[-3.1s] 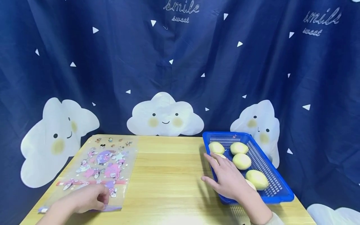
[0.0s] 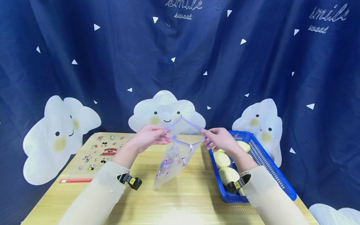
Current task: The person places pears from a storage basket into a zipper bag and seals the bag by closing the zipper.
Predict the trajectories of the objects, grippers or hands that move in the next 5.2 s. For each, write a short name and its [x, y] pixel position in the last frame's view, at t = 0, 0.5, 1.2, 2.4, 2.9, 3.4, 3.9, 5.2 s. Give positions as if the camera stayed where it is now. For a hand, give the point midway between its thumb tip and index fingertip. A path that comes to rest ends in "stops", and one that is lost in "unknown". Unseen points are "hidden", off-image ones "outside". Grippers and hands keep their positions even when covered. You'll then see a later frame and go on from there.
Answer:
clear cartoon-print bag with purple zipper: [175, 152] [176, 152] [175, 152] [175, 152] [174, 152] [175, 152] [175, 151] [171, 146]
pale yellow pear: [250, 186] [250, 186] [244, 186] [248, 176] [245, 150] [223, 129] [197, 124] [164, 155]
left hand: [167, 133] [169, 132] [169, 133] [169, 134] [169, 133] [169, 133] [171, 132] [171, 124]
right hand: [202, 135] [230, 150] [240, 183] [245, 173] [244, 146] [223, 126] [197, 122] [204, 124]

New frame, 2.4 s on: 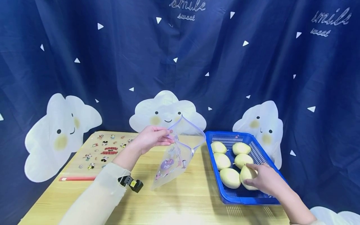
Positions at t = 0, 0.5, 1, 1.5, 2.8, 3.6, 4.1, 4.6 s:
clear cartoon-print bag with purple zipper: [176, 152] [175, 152] [176, 151] [176, 150] [173, 146] [170, 145] stops
pale yellow pear: [249, 177] [247, 151] [226, 130] [200, 124] [166, 155] [164, 156] stops
left hand: [170, 134] [170, 133] [171, 133] [173, 132] [173, 124] [167, 126] stops
right hand: [245, 174] [245, 147] [225, 126] [198, 122] [206, 124] [242, 151] [251, 169] [252, 179]

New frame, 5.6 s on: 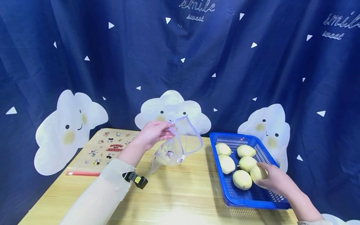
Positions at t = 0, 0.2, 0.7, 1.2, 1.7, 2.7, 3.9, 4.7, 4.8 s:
clear cartoon-print bag with purple zipper: [174, 145] [173, 145] [173, 145] [174, 146] [174, 145] [178, 149] [180, 154] stops
pale yellow pear: [168, 156] [167, 156] [167, 156] [167, 156] [167, 156] [171, 162] [167, 163] stops
pale yellow pear: [259, 175] [257, 168] [247, 150] [228, 138] [209, 129] [195, 134] [183, 164] stops
right hand: [257, 173] [255, 166] [246, 147] [228, 134] [209, 126] [191, 132] [237, 136] [221, 144] [220, 145]

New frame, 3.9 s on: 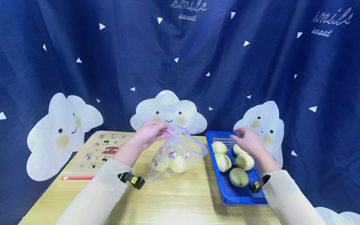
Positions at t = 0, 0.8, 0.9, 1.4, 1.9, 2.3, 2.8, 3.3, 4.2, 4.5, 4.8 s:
pale yellow pear: [219, 148] [219, 148] [219, 148] [219, 147] [221, 145] [227, 137] [222, 127] [205, 129] [170, 156] [168, 157] [168, 157]
left hand: [169, 127] [168, 128] [168, 128] [168, 127] [167, 127] [166, 128] [167, 128] [168, 127] [162, 125] stops
right hand: [232, 134] [216, 142] [216, 144] [215, 146] [219, 144] [225, 136] [221, 128] [203, 130] [185, 132] [202, 125] [221, 126]

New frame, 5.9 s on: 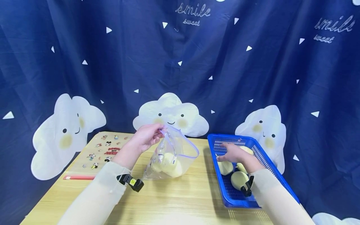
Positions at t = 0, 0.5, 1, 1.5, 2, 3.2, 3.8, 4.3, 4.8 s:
clear cartoon-print bag with purple zipper: [170, 154] [170, 154] [170, 155] [171, 155] [170, 155] [170, 156] [170, 156] [182, 156] [188, 162]
pale yellow pear: [225, 166] [225, 165] [225, 157] [225, 138] [201, 133] hidden hidden hidden hidden
left hand: [164, 128] [164, 129] [164, 128] [165, 128] [166, 128] [166, 128] [166, 129] [163, 132] [163, 141]
right hand: [219, 154] [220, 164] [222, 157] [222, 135] [199, 131] [177, 165] [180, 159] [202, 137] [210, 140]

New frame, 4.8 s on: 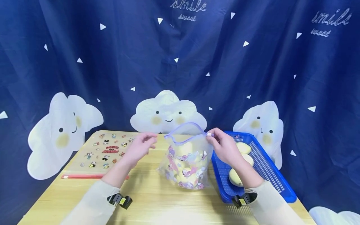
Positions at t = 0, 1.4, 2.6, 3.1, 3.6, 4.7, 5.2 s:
clear cartoon-print bag with purple zipper: [185, 159] [179, 157] [184, 163] [186, 163] [182, 160] [178, 158] [180, 153]
left hand: [160, 139] [152, 140] [211, 135] [216, 139] [195, 137] [147, 140] [150, 138]
right hand: [207, 137] [213, 144] [217, 142] [216, 143] [217, 142] [213, 138] [211, 137]

